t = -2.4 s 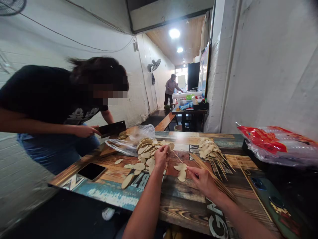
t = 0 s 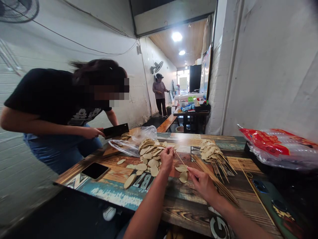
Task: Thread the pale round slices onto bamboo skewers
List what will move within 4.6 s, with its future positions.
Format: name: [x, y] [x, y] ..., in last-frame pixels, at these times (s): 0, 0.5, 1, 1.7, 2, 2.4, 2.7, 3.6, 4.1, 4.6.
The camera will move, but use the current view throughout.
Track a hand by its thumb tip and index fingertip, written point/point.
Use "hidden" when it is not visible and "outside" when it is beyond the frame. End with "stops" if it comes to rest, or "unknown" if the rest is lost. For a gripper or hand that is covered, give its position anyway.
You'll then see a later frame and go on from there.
thin bamboo skewer: [182, 161] [182, 161] [184, 161] [182, 161] [183, 162] [184, 161] [184, 163] [197, 164] [200, 162] [190, 166]
pale round slice: [172, 148] [175, 147] [178, 146] [173, 147] [174, 147] [175, 147] [175, 148] [194, 158] [196, 156] [189, 163]
pale round slice: [181, 169] [181, 169] [181, 169] [181, 169] [181, 169] [181, 169] [181, 169] [184, 168] [186, 168] [176, 157]
left hand: [174, 147]/[174, 150] [173, 146]/[173, 148] [176, 147]/[175, 149] [172, 146]/[169, 148] [173, 147]/[169, 149] [172, 145]/[170, 148] [171, 145]/[172, 146] [190, 154]/[190, 154] [187, 170]/[183, 165] [179, 152]/[176, 153]
right hand: [190, 173]/[184, 168] [190, 173]/[184, 168] [191, 172]/[186, 170] [191, 171]/[186, 170] [190, 171]/[186, 170] [190, 169]/[186, 169] [189, 170]/[186, 175] [193, 163]/[193, 170] [197, 160]/[195, 166] [191, 171]/[192, 176]

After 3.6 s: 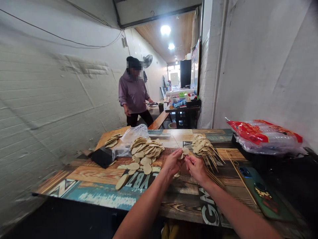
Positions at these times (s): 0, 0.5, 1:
thin bamboo skewer: [188, 158] [191, 156] [182, 160]
pale round slice: [185, 152] [187, 150] [181, 158]
pale round slice: [176, 163] [178, 163] [168, 153]
left hand: [182, 149]/[182, 149] [179, 164]/[176, 160] [171, 148]/[168, 149]
right hand: [185, 158]/[185, 164] [188, 154]/[187, 159] [183, 165]/[184, 170]

